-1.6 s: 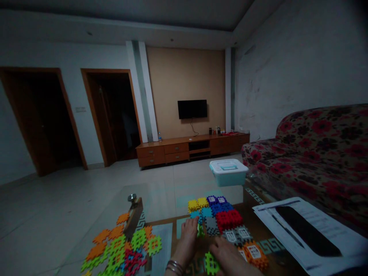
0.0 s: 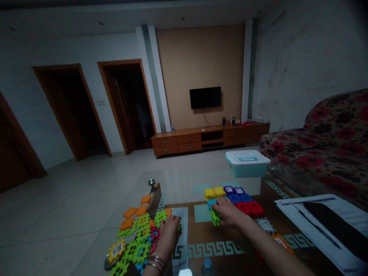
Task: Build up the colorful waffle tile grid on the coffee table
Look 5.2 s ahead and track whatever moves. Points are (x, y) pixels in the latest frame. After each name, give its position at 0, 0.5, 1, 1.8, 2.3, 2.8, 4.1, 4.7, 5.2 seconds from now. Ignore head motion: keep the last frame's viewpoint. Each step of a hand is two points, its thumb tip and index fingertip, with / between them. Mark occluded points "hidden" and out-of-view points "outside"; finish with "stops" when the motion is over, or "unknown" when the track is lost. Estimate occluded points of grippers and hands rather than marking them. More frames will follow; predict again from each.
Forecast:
lime green waffle tile: (178, 227) (160, 219) (175, 212) (219, 213) (221, 211) (217, 212) stops
lime green waffle tile: hidden hidden (159, 221) (159, 221) (159, 221) hidden (202, 220) (229, 239) (244, 232)
right hand: (222, 222)/(213, 211) (170, 224)/(163, 217) (182, 223)/(174, 206) (227, 213)/(216, 199) (231, 209)/(222, 200) (196, 230)/(187, 223) (232, 227)/(227, 228) (238, 233)/(233, 236) (247, 219)/(239, 217)

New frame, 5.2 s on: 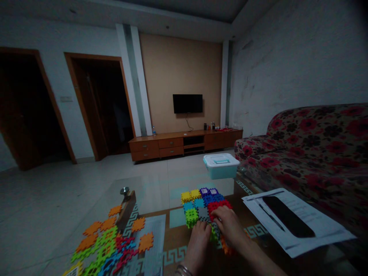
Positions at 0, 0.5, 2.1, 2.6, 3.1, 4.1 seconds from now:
lime green waffle tile: hidden hidden hidden (193, 265) (198, 254) (207, 235)
lime green waffle tile: hidden hidden hidden hidden (195, 229) (194, 215)
left hand: (206, 241)/(212, 232) (150, 250)/(159, 231) unknown
right hand: (217, 219)/(210, 219) (185, 244)/(176, 243) (174, 251)/(164, 246) (197, 272)/(185, 267) unknown

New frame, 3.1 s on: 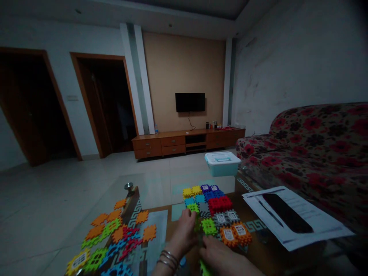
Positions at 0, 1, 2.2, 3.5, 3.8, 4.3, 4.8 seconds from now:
lime green waffle tile: (198, 244) (207, 227) (207, 228) (207, 228) hidden hidden hidden
lime green waffle tile: (196, 222) (194, 209) stops
lime green waffle tile: hidden hidden (104, 238) (110, 229) (184, 214) (207, 223) hidden
lime green waffle tile: hidden hidden hidden (97, 267) (112, 239) (173, 219) (211, 219)
left hand: (192, 239)/(196, 223) (186, 226)/(197, 208) (94, 275)/(111, 250) (88, 275)/(91, 271) (107, 248)/(108, 247) (169, 227)/(171, 222) (204, 229)/(209, 220)

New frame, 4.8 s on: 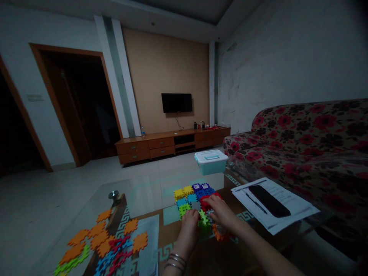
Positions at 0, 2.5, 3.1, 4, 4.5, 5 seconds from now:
lime green waffle tile: (204, 219) (202, 227) (202, 227) hidden hidden hidden
lime green waffle tile: hidden outside (93, 269) (199, 221) (204, 216) (202, 217)
lime green waffle tile: hidden outside outside (185, 211) stops
left hand: (197, 230)/(201, 220) outside/(80, 262) outside/(95, 267) (180, 212)/(186, 203) (182, 214)/(188, 207) (179, 220)/(188, 207)

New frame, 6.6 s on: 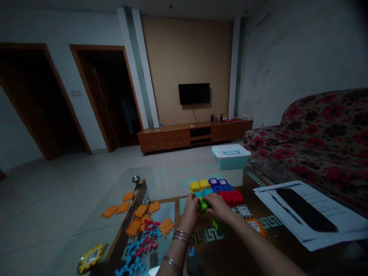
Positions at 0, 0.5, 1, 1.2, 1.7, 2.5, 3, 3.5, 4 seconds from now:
orange waffle tile: (166, 226) (166, 226) (179, 238) (196, 231) (205, 230) hidden hidden hidden hidden
orange waffle tile: (134, 228) (134, 228) (149, 218) (155, 214) (205, 227) (204, 224) (204, 223) (204, 223) hidden
orange waffle tile: (154, 207) (154, 207) (154, 207) (154, 207) (154, 207) (152, 212) (151, 215) (193, 208) (204, 220)
orange waffle tile: (141, 211) (141, 211) (141, 211) (141, 211) (141, 211) (141, 211) (142, 216) (149, 210) (195, 214)
left hand: (199, 213)/(202, 206) (147, 217)/(151, 211) (136, 225)/(138, 217) (159, 220)/(159, 211) (206, 239)/(203, 225) (160, 209)/(164, 200) (140, 216)/(141, 210) (150, 211)/(148, 201) (192, 214)/(194, 203)
right hand: (209, 212)/(202, 202) (174, 229)/(167, 221) (181, 246)/(178, 234) (197, 229)/(193, 231) (216, 209)/(208, 205) (190, 215)/(182, 212) (155, 225)/(155, 211) (194, 207)/(190, 201) (206, 212)/(202, 210)

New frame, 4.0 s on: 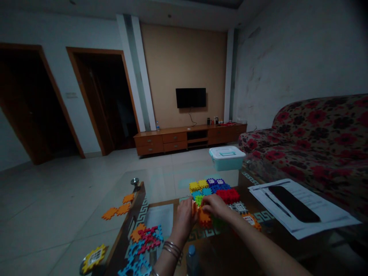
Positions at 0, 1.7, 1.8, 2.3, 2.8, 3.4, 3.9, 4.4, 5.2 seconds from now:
orange waffle tile: (195, 212) (204, 219) (204, 219) (204, 219) hidden hidden hidden hidden hidden
orange waffle tile: (138, 232) hidden hidden (133, 229) (205, 209) (207, 217) hidden hidden hidden
orange waffle tile: (110, 213) hidden (115, 217) (110, 232) (168, 204) (199, 212) (205, 216) stops
orange waffle tile: (124, 209) (124, 209) (124, 209) (124, 209) (124, 209) (124, 209) (124, 209) (124, 209) (113, 232)
orange waffle tile: (129, 198) (129, 198) (129, 198) (129, 198) (129, 198) (129, 198) (129, 198) (129, 198) (150, 204)
right hand: (205, 209)/(201, 208) (129, 247)/(136, 231) (128, 248)/(134, 230) (139, 227)/(137, 224) (209, 204)/(204, 200) (211, 200)/(206, 200) (208, 201)/(203, 200) (152, 207)/(144, 206) (155, 215)/(152, 201)

